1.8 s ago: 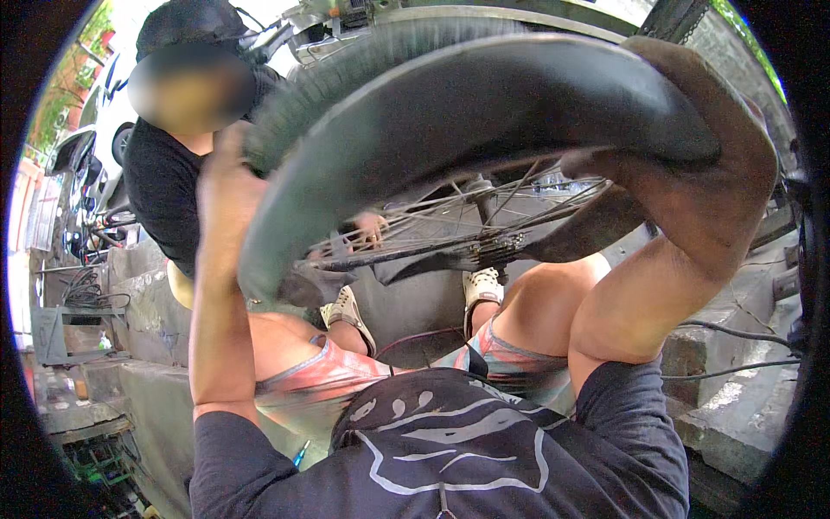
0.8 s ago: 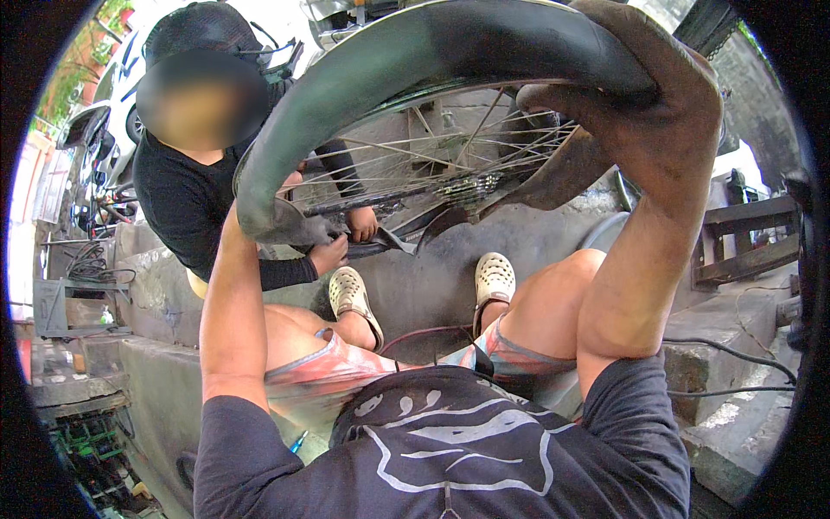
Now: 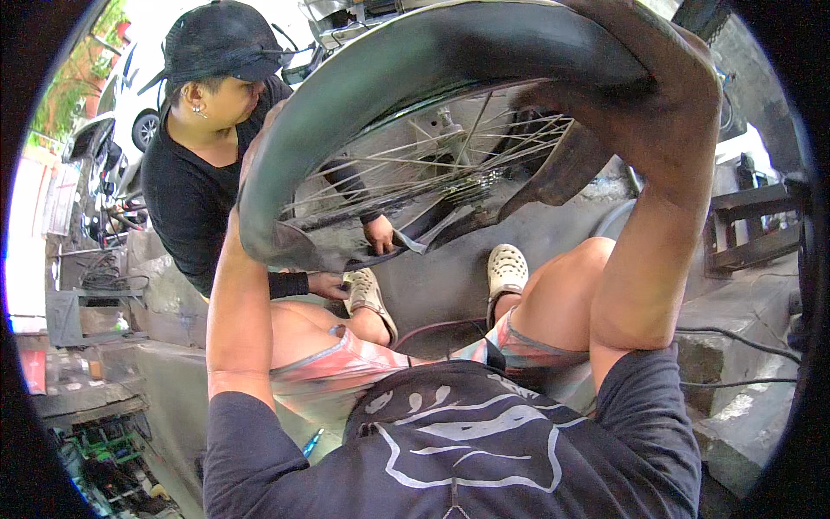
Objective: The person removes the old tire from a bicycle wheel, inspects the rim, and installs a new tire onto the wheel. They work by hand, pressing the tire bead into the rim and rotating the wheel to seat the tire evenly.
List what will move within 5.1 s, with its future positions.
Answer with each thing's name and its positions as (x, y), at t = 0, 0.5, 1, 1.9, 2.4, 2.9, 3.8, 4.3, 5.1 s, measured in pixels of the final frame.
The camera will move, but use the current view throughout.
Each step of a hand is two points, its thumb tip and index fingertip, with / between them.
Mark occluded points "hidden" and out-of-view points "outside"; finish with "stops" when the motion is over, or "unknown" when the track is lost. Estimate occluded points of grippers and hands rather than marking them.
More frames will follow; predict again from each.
spoked bicycle wheel: (447, 156) (464, 167) (436, 172) (408, 187) (405, 199) (417, 201) (408, 196) (410, 188) (411, 187)
black knobby Maxxis tire: (421, 227) (403, 228) (375, 78) (358, 88) (367, 86) (380, 85) (343, 119) (335, 125) (335, 127)
black rubber inner tube: (421, 58) (433, 85) (408, 101) (380, 148) (378, 164) (375, 170) (371, 156) (371, 137) (371, 138)
left hand: (313, 137)/(308, 102) (353, 157)/(334, 92) (316, 147)/(277, 81) (304, 177)/(291, 110) (319, 163)/(295, 103) (309, 170)/(299, 100) (289, 197)/(294, 121) (301, 205)/(292, 128) (302, 207)/(292, 128)
right hand: (516, 73)/(544, 12) (482, 96)/(502, 43) (496, 113)/(494, 44) (477, 133)/(462, 68) (460, 152)/(431, 96) (419, 169)/(396, 127) (454, 149)/(439, 100) (456, 129)/(441, 78) (452, 135)/(436, 84)

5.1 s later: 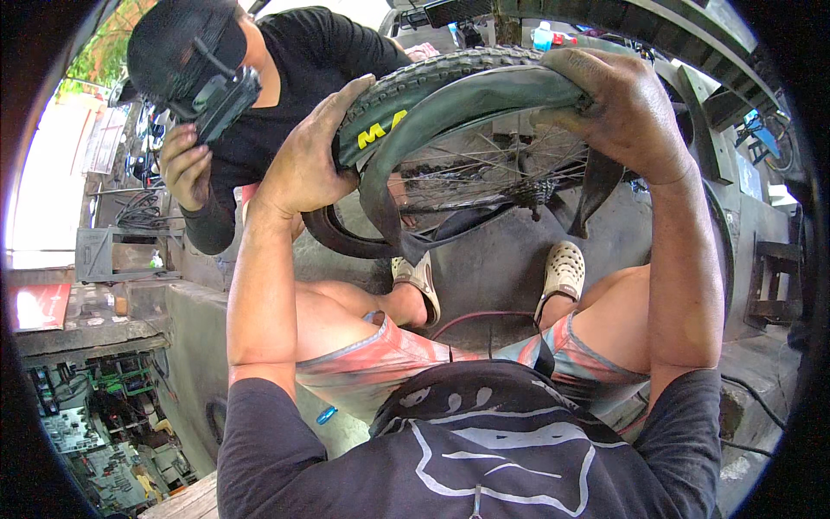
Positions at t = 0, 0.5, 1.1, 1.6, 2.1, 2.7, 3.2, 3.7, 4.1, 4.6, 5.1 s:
spoked bicycle wheel: (499, 169) (497, 165) (507, 157) (513, 155) (512, 165) (517, 174) (516, 174) (508, 180) stops
black knobby Maxxis tire: (415, 84) (415, 81) (416, 63) (421, 49) (427, 66) (435, 71) (438, 71) (428, 79) (432, 71) (435, 70) (436, 78)
black rubber inner tube: (460, 104) (460, 99) (467, 92) (469, 97) (472, 99) (472, 104) (468, 104) (449, 122) (453, 120) (446, 118) (449, 124)
left hand: (366, 169)/(364, 79) (365, 166)/(367, 78) (358, 142)/(344, 69) (350, 133)/(320, 86) (353, 156)/(340, 94) (359, 169)/(350, 92) (365, 162)/(361, 84) (351, 166)/(348, 85) (351, 162)/(355, 85) (357, 165)/(352, 87) (367, 204)/(366, 95)
right hand: (553, 119)/(545, 57) (543, 119)/(536, 56) (544, 117)/(539, 56) (538, 120)/(529, 63) (536, 124)/(529, 66) (528, 126)/(521, 74) (521, 127)/(524, 84) (510, 137)/(510, 102) (517, 127)/(509, 101) (506, 124)/(502, 104) (497, 142)/(499, 108)

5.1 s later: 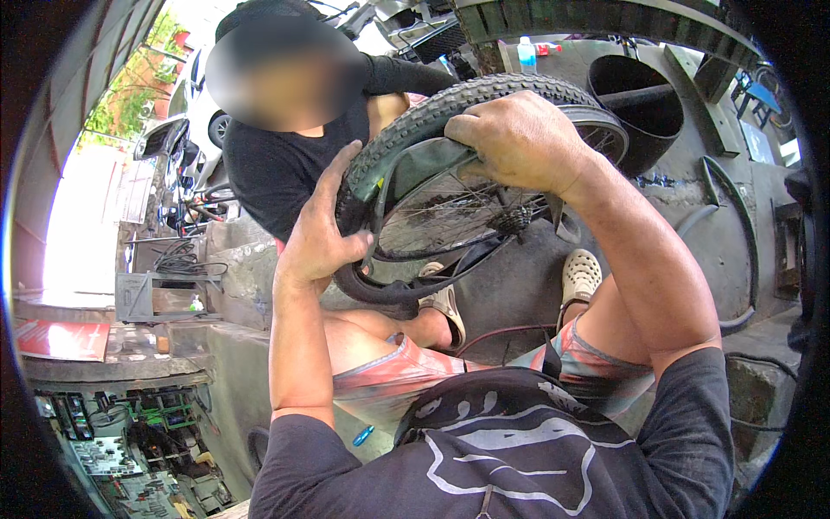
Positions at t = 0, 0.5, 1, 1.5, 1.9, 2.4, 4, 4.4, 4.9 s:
spoked bicycle wheel: (482, 204) (479, 210) (472, 212) (470, 207) (476, 201) (477, 202) (468, 227) (457, 229) (466, 221)
black knobby Maxxis tire: (409, 123) (398, 121) (386, 119) (378, 113) (385, 126) (386, 100) (396, 163) (396, 161) (407, 152)
black rubber inner tube: (425, 161) (418, 181) (405, 182) (401, 174) (408, 169) (415, 148) (424, 194) (427, 191) (434, 184)
left hand: (368, 237)/(356, 147) (360, 230)/(337, 147) (359, 239)/(316, 175) (344, 238)/(314, 187) (346, 244)/(307, 205) (348, 222)/(324, 187) (388, 288)/(365, 222) (394, 272)/(358, 218) (402, 280)/(373, 215)
right hand: (469, 168)/(466, 138) (470, 182)/(450, 150) (461, 181)/(449, 151) (462, 171)/(455, 142) (464, 173)/(456, 142) (463, 167)/(442, 135) (460, 195)/(437, 173) (447, 213)/(438, 170) (451, 208)/(452, 163)

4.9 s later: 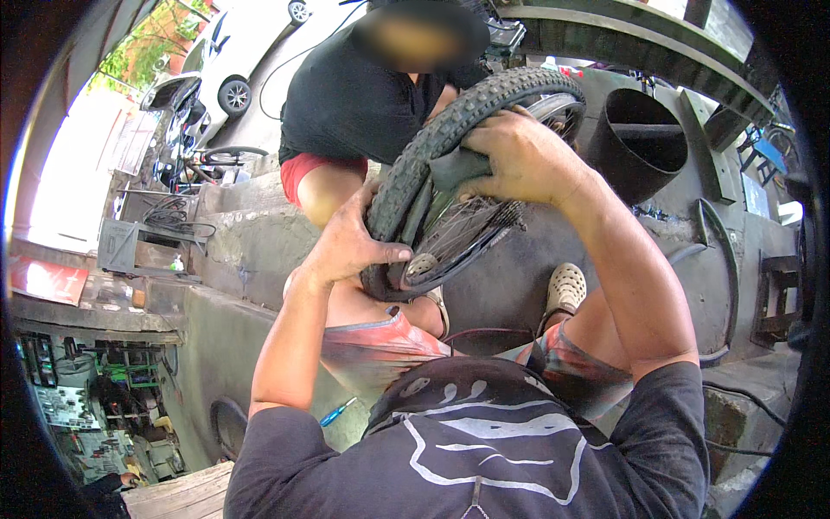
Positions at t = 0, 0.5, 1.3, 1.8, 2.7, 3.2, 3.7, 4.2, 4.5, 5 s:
spoked bicycle wheel: (480, 208) (483, 208) (528, 224) (550, 233) (556, 230) (526, 222) (514, 209) (500, 216) (496, 192) (472, 200)
black knobby Maxxis tire: (434, 136) (427, 140) (605, 263) (628, 267) (636, 281) (589, 246) (589, 193) (504, 157) (445, 122) (414, 141)
black rubber inner tube: (456, 169) (480, 142) (652, 270) (625, 275) (639, 281) (594, 295) (567, 243) (535, 192) (483, 165) (444, 169)
left hand: (409, 254)/(389, 190) (407, 266)/(386, 227) (487, 360)/(512, 310) (469, 299)/(463, 297) (477, 304)/(460, 315) (508, 238)/(500, 224) (570, 295)/(546, 200) (504, 211)/(488, 166) (444, 175)/(434, 145) (426, 176)/(422, 157)
right hand: (469, 193)/(476, 153) (494, 171)/(500, 117) (645, 259)/(625, 244) (653, 235)/(626, 216) (661, 237)/(632, 221) (615, 249)/(591, 235) (617, 223)/(575, 215) (535, 208)/(504, 206) (444, 201)/(444, 187) (429, 210)/(437, 191)

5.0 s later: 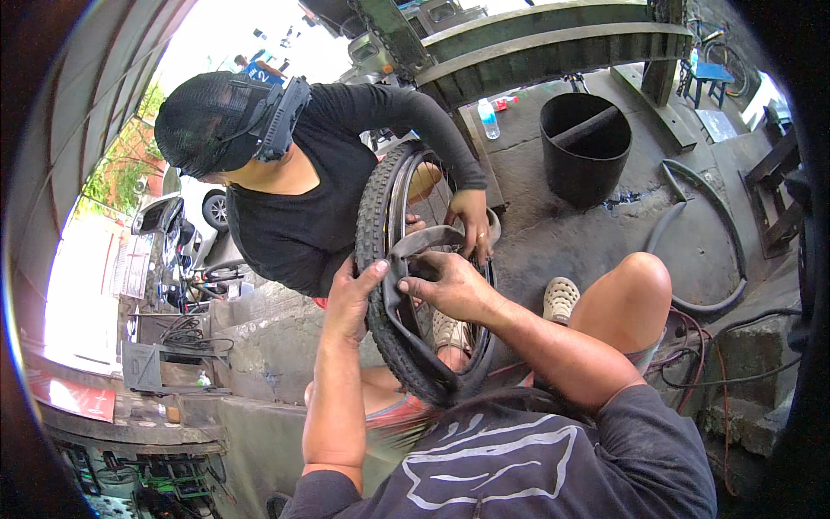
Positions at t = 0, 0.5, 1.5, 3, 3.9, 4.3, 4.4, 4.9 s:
spoked bicycle wheel: (438, 266) (454, 254) (463, 262) (449, 261) (452, 257) (455, 267) stops
black knobby Maxxis tire: (373, 234) (386, 232) (379, 240) (390, 239) (390, 251) (393, 257) (392, 258) (378, 260)
black rubber inner tube: (409, 247) (413, 239) (403, 238) (417, 266) (433, 328) (449, 348) (447, 349) (426, 334)
left hand: (390, 261)/(386, 243) (406, 268)/(402, 246) (393, 278)/(392, 262) (423, 324)/(392, 280) (414, 338)/(410, 308) (408, 344)/(422, 300) (400, 343)/(420, 300) (381, 336)/(411, 296)
right hand: (405, 286)/(410, 267) (412, 278)/(423, 258) (411, 281)/(424, 257) (410, 277)/(432, 234) (417, 282)/(423, 279) (434, 323)/(427, 314) (431, 321)/(427, 314) (431, 343)/(430, 334)

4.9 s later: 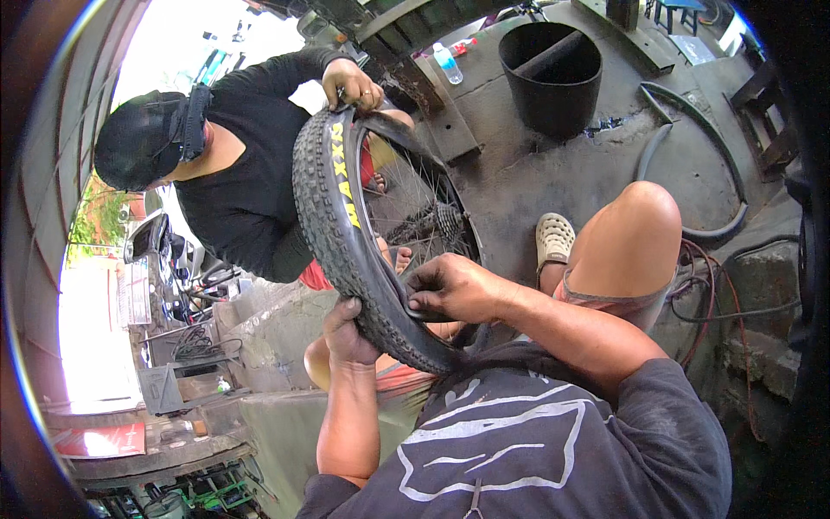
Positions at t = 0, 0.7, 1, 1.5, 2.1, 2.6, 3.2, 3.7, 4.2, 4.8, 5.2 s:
spoked bicycle wheel: (421, 221) (427, 227) (432, 228) (431, 231) (435, 237) (437, 229) (428, 232) (435, 227) (431, 223) (436, 203) (431, 214)
black knobby Maxxis tire: (337, 227) (348, 239) (342, 245) (345, 246) (345, 250) (340, 242) (339, 227) (332, 217) (345, 199) (337, 200) (347, 203)
black rubber inner tube: (405, 296) (406, 288) (427, 303) (416, 314) (432, 153) (395, 128) (384, 128) (386, 129) hidden hidden hidden
left hand: (352, 307)/(382, 259) (385, 295)/(374, 254) (378, 303)/(375, 257) (373, 310)/(375, 259) (374, 301)/(377, 256) (379, 299)/(361, 257) (385, 272)/(314, 234) (381, 265)/(295, 227) (399, 286)/(317, 235) (393, 303)/(322, 258) (401, 303)/(332, 261)
right hand: (411, 305)/(410, 295) (412, 309)/(388, 291) (443, 313)/(431, 293) (421, 330)/(411, 327) (442, 359)/(427, 335) (405, 354)/(407, 327) (404, 316)/(404, 283) (389, 281)/(382, 259) (353, 128)/(345, 129) (348, 223)/(338, 222) (355, 185)/(346, 191)

